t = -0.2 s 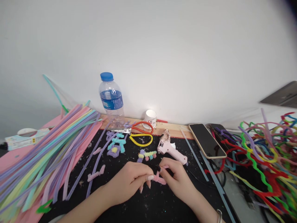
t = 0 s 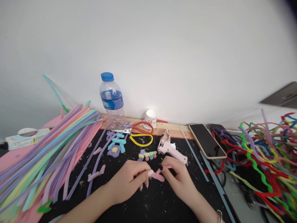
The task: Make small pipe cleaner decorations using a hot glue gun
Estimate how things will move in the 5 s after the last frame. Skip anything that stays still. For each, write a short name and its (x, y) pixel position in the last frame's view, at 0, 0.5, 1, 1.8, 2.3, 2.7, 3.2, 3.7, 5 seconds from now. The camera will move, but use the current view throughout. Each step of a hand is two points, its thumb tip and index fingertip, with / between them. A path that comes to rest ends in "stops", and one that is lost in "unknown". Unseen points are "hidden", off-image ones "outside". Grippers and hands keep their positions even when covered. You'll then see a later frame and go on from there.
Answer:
small pink pipe cleaner piece: (157, 176) (154, 166) (154, 167) (147, 153) (150, 154) (144, 149) (145, 149) (145, 150) (147, 151)
pale pink hot glue gun: (169, 147) (169, 147) (169, 147) (169, 147) (169, 147) (175, 149) (169, 157) (168, 156) (171, 153)
left hand: (151, 171)/(149, 185) (148, 159)/(149, 174) (153, 163)/(151, 175) (146, 154)/(147, 161) (148, 155)/(149, 160) (142, 151)/(142, 157) (143, 152)/(142, 158) (143, 152)/(143, 159) (145, 155)/(144, 161)
right hand: (161, 165)/(163, 175) (166, 166)/(160, 165) (163, 170)/(156, 168) (165, 164)/(162, 154) (172, 153)/(173, 142) (171, 159)/(169, 157) (167, 165)/(167, 167) (166, 164)/(167, 168) (169, 161)/(169, 164)

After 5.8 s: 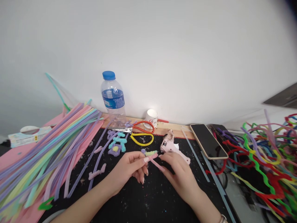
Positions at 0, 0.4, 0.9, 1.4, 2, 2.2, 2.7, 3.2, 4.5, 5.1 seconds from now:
small pink pipe cleaner piece: (152, 157) (153, 162) (155, 167) (155, 166) (157, 177) (158, 179) (159, 179) (159, 175) stops
left hand: (150, 156)/(147, 166) (152, 162)/(148, 171) (152, 170)/(148, 180) (154, 166)/(148, 175) (155, 179)/(150, 189) (153, 179)/(150, 188) (152, 178)/(155, 186) (152, 175)/(152, 182) (158, 177)/(153, 186) (153, 164)/(155, 187)
right hand: (164, 167)/(159, 159) (163, 172)/(156, 170) (161, 170)/(161, 175) (164, 169)/(164, 175) (162, 166)/(167, 174) (162, 167)/(167, 175) (162, 166)/(165, 175) (159, 161)/(162, 168) (163, 169)/(162, 175) (167, 171)/(165, 176)

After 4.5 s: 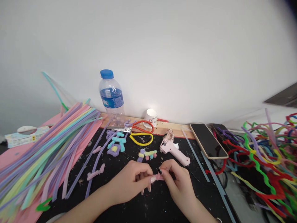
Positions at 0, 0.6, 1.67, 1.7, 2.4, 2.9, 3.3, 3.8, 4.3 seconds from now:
small pink pipe cleaner piece: (159, 177) (158, 176) (154, 166) (154, 166) (154, 164) (150, 154) (150, 154) (145, 150) (144, 150)
pale pink hot glue gun: (172, 147) (172, 147) (172, 147) (172, 147) (172, 147) (172, 147) (171, 146) (178, 149) (167, 159)
left hand: (157, 177)/(152, 186) (152, 165)/(154, 188) (152, 162)/(149, 175) (152, 162)/(149, 175) (152, 164)/(150, 177) (146, 156)/(146, 166) (145, 155)/(145, 166) (142, 153)/(140, 164) (142, 153)/(139, 164)
right hand: (162, 169)/(162, 175) (166, 171)/(165, 176) (160, 173)/(161, 179) (160, 172)/(161, 179) (160, 172)/(162, 179) (175, 154)/(175, 147) (173, 153)/(175, 143) (173, 157)/(171, 151) (164, 167)/(169, 171)

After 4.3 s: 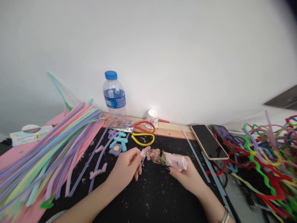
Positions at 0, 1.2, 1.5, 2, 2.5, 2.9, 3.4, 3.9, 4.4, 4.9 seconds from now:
small pink pipe cleaner piece: (146, 150) (147, 152) (147, 153) (149, 153) (151, 157) (153, 162) (156, 167) (157, 175) (160, 180) (161, 179)
pale pink hot glue gun: (169, 159) (169, 158) (170, 158) (174, 152) (168, 149) stops
left hand: (144, 152)/(141, 164) (145, 154)/(143, 165) (146, 156)/(143, 165) (147, 155)/(145, 165) (149, 155)/(145, 167) (152, 160)/(146, 172) (156, 168)/(148, 180) (156, 176)/(146, 190) (154, 179)/(150, 192) (153, 175)/(152, 190)
right hand: (166, 167)/(171, 171) (167, 167)/(170, 170) (167, 165)/(170, 168) (171, 159)/(170, 158) (171, 156)/(171, 142) (162, 171)/(160, 172) (165, 171)/(163, 175) (162, 169)/(164, 173) stops

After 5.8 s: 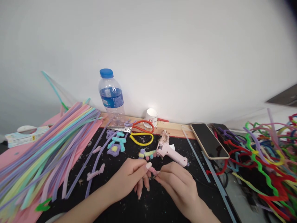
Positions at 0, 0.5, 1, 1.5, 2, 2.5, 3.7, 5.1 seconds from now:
small pink pipe cleaner piece: (153, 170) (155, 166) (154, 165) (153, 160) (151, 155) (146, 152) (145, 151) (147, 153)
pale pink hot glue gun: (168, 150) (168, 150) (168, 150) (168, 150) (167, 148) (173, 150) (167, 157) (173, 144)
left hand: (151, 163)/(153, 176) (152, 164)/(151, 175) (154, 166)/(154, 174) (152, 162)/(153, 168) (148, 156)/(149, 156) (144, 153)/(144, 154) (144, 151)/(142, 156) (146, 155)/(145, 158)
right hand: (160, 178)/(155, 179) (160, 172)/(159, 174) (162, 171)/(160, 177) (163, 170)/(160, 167) (173, 158)/(172, 144) (171, 159)/(168, 154) (167, 164)/(170, 168) (175, 152)/(176, 142)

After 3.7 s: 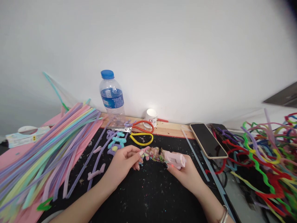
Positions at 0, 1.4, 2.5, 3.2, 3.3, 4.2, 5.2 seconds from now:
small pink pipe cleaner piece: (145, 151) (148, 153) (152, 160) (153, 160) (152, 160) (153, 174) (159, 180)
pale pink hot glue gun: (167, 156) (173, 144) stops
left hand: (144, 151)/(142, 156) (146, 154)/(145, 158) (151, 161)/(149, 164) (151, 160)/(150, 164) (151, 160)/(150, 165) (155, 173)/(151, 179) (155, 179)/(154, 187)
right hand: (167, 164)/(170, 167) (175, 152)/(175, 142) (161, 168)/(159, 173) (161, 167)/(160, 172) (160, 168)/(160, 172) (160, 169)/(159, 175) (161, 167)/(162, 176)

